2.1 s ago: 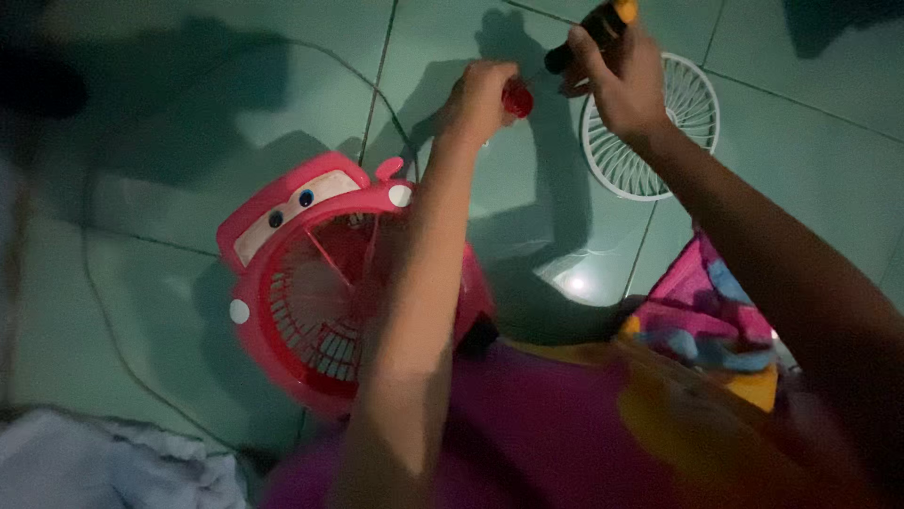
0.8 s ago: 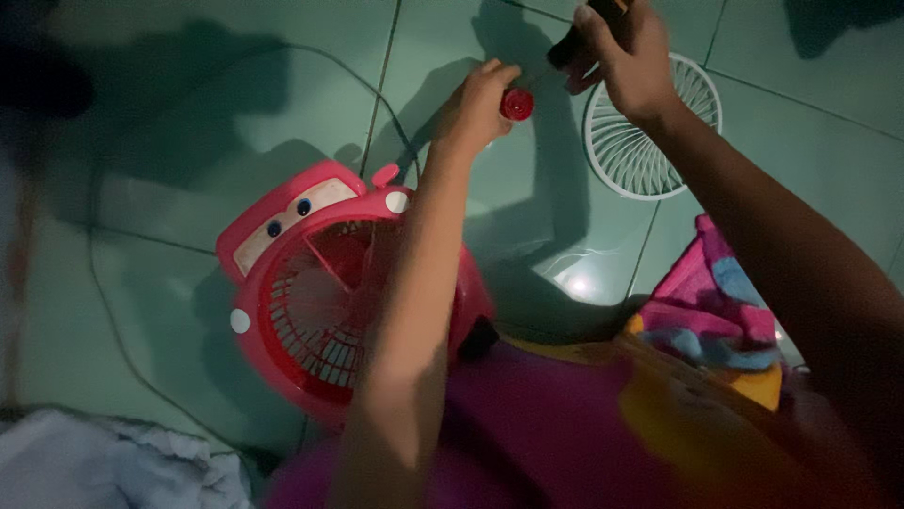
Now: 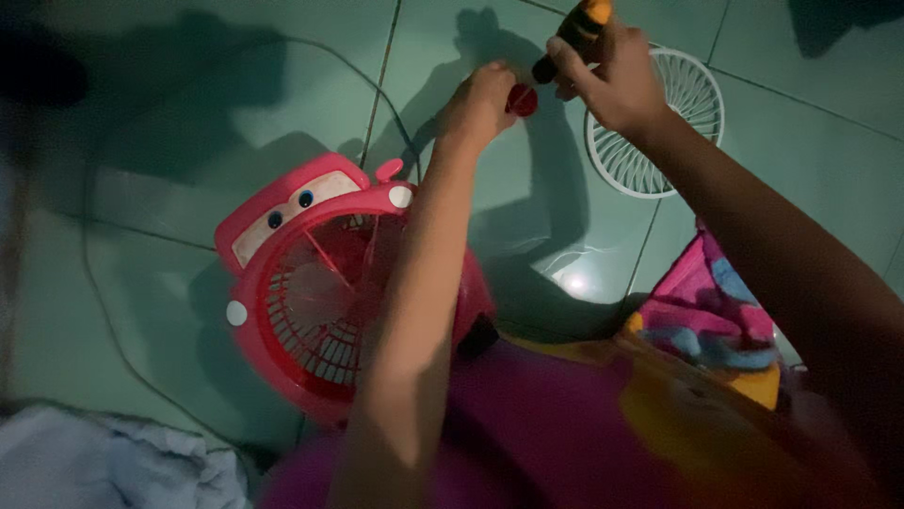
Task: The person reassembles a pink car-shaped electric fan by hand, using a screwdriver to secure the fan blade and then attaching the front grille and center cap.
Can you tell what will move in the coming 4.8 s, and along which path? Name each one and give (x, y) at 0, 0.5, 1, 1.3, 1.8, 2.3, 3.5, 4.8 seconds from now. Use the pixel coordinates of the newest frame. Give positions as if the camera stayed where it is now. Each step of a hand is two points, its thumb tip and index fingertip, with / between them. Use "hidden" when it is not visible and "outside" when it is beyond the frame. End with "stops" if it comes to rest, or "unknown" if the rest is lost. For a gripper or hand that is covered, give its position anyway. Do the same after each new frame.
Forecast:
black and yellow screwdriver: (568, 42) (578, 39) (608, 29) (683, 43) (639, 68) (600, 141) (533, 231) (397, 219)
pink car-shaped fan: (352, 288) (352, 288) (352, 288) (352, 288) (352, 288) (352, 288) (352, 288) (371, 279)
left hand: (505, 118)/(509, 91) (511, 115)/(516, 76) (518, 121)/(527, 52) (531, 151)/(541, 54) (498, 187)/(504, 143) (410, 268)/(413, 238) (365, 308)/(368, 281) (277, 298)/(258, 290)
right hand: (555, 48)/(564, 43) (567, 41)/(576, 39) (632, 10)/outside (749, 20)/(680, 41) (698, 44)/(653, 95) (662, 127)/(601, 161) (583, 244)/(540, 232) (407, 217)/(410, 205)

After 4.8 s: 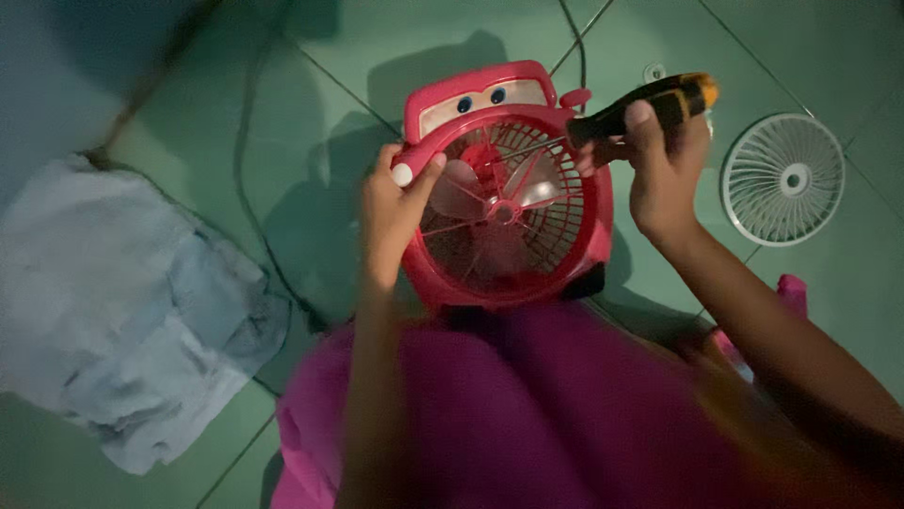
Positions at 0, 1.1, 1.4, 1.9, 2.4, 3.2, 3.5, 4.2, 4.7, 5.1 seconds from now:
black and yellow screwdriver: (614, 120) (513, 117) (511, 112) (510, 114) (488, 121) (486, 126) (470, 113) (456, 126) (454, 112) hidden
right hand: (642, 114)/(624, 117) (484, 138)/(509, 98) (489, 134)/(512, 92) (483, 136)/(507, 93) (472, 146)/(491, 90) (470, 159)/(457, 109) (487, 157)/(452, 87) (515, 162)/(472, 126) (508, 182)/(449, 119) (514, 152)/(494, 135)

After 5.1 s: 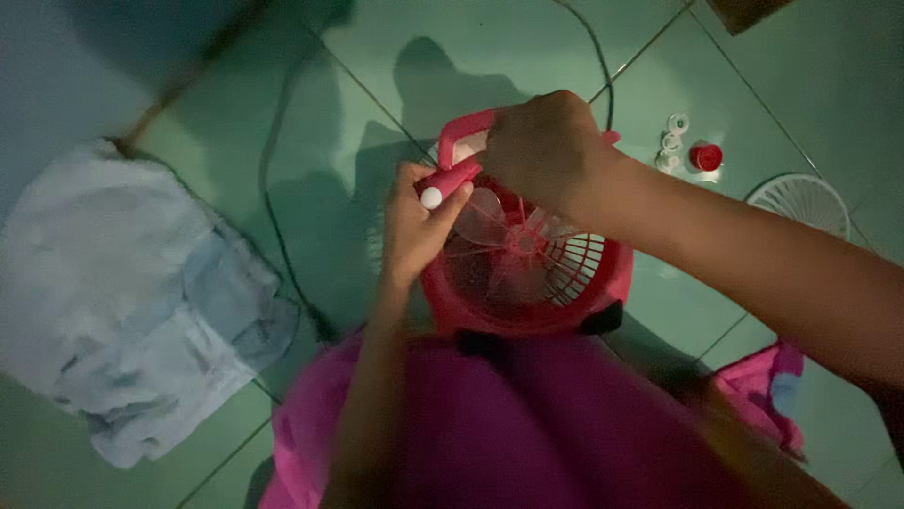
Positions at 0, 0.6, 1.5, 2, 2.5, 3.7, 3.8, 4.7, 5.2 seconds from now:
left hand: (467, 185)/(436, 178) (466, 185)/(434, 178) (464, 183)/(434, 178) (468, 184)/(436, 179) (467, 187)/(436, 180) (502, 186)/(486, 162) (505, 188)/(494, 164) (501, 183)/(488, 160) (513, 170)/(479, 145)
right hand: (543, 184)/(526, 166) (547, 192)/(530, 182) (499, 193)/(489, 135) (536, 195)/(524, 183) (534, 200)/(495, 180) (549, 209)/(506, 171) (511, 179)/(486, 160) (556, 210)/(501, 161) (526, 196)/(514, 168)

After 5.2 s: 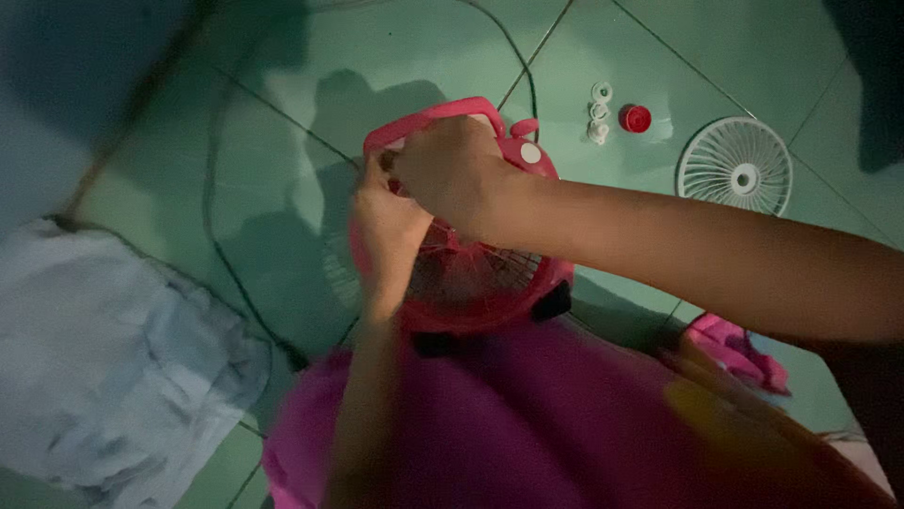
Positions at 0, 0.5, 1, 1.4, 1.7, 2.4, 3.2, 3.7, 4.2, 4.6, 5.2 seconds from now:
black and yellow screwdriver: (391, 163) (391, 160) (400, 141) (407, 126) (395, 165) (408, 160) (408, 167) (405, 170) (404, 164) (415, 166) (416, 170)
left hand: (444, 175)/(406, 156) (439, 189)/(416, 186) (446, 178)/(401, 155) (436, 186)/(417, 165) (437, 197)/(413, 180) (439, 187)/(420, 163) (447, 187)/(420, 167) (444, 200)/(416, 181) (442, 189)/(408, 162) (444, 193)/(421, 168) (452, 179)/(416, 168)
right hand: (459, 198)/(444, 173) (442, 185)/(420, 166) (444, 187)/(449, 168) (453, 166)/(436, 142) (495, 187)/(455, 154) (468, 188)/(425, 162) (476, 193)/(460, 180) (485, 211)/(424, 175) (486, 190)/(476, 177) (475, 177)/(446, 156) (463, 184)/(426, 172)

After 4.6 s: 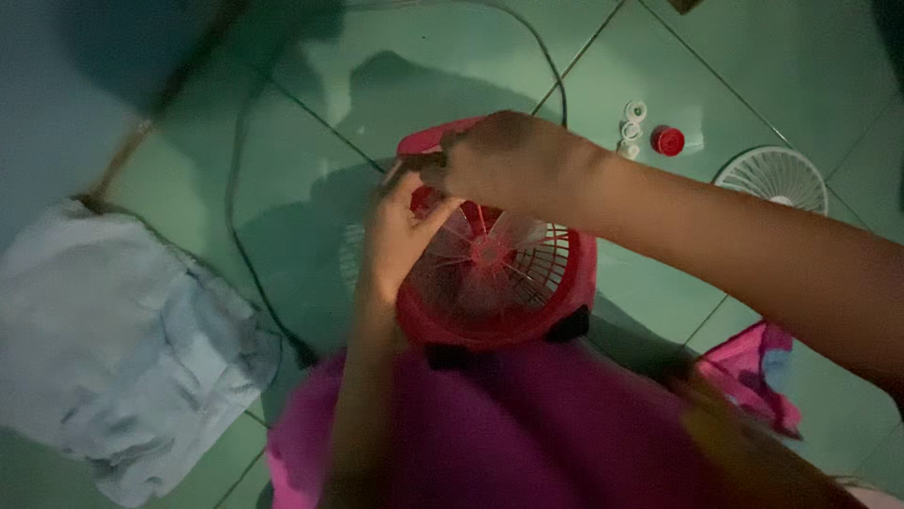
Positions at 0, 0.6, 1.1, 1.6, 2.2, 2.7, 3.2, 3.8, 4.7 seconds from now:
black and yellow screwdriver: (434, 170) (437, 172) (460, 166) (452, 162) (434, 164) (422, 190) (506, 141) (653, 231) hidden
small white plastic hub piece: (631, 130) (631, 130) (631, 130) (631, 130) (631, 130) (631, 130) (631, 130) (631, 130) (590, 167)
left hand: (461, 198)/(439, 171) (469, 185)/(435, 171) (486, 204)/(444, 177) (473, 190)/(441, 158) (469, 205)/(446, 170) (438, 212)/(420, 196) (422, 196)/(429, 148) (488, 200)/(493, 159) (466, 248)/(457, 216)
right hand: (493, 184)/(465, 161) (480, 190)/(444, 176) (491, 190)/(474, 163) (456, 200)/(474, 143) (475, 204)/(487, 181) (454, 198)/(425, 166) (510, 174)/(523, 114) (664, 254)/(687, 246) (591, 185)/(596, 165)

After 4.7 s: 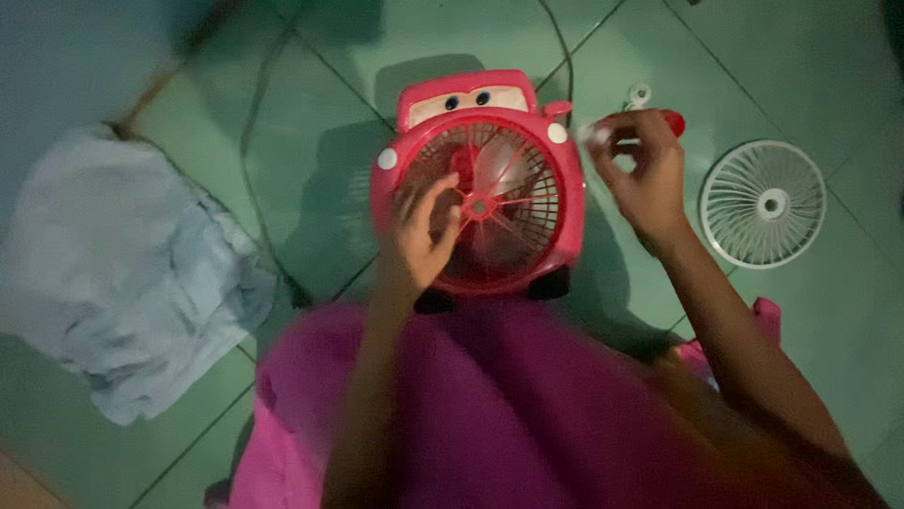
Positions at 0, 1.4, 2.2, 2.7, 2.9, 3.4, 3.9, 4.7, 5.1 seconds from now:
small white plastic hub piece: (593, 136) (474, 201) (484, 197) (489, 194) (489, 194) (489, 194) (489, 194) (489, 194) (476, 185)
left hand: (456, 206)/(451, 172) (492, 214)/(474, 186) (615, 77)/(620, 65) (637, 80)/(651, 66) (637, 76)/(642, 71) (641, 72)/(642, 76) (633, 73)/(626, 74) (521, 135)/(521, 121) (455, 193)/(453, 179)
right hand: (591, 155)/(599, 133) (627, 93)/(654, 82) (668, 92)/(676, 78) (648, 93)/(654, 81) (646, 86)/(654, 77) (647, 91)/(660, 75) (706, 130)/(712, 127) (564, 204)/(561, 184) (506, 188)/(508, 173)

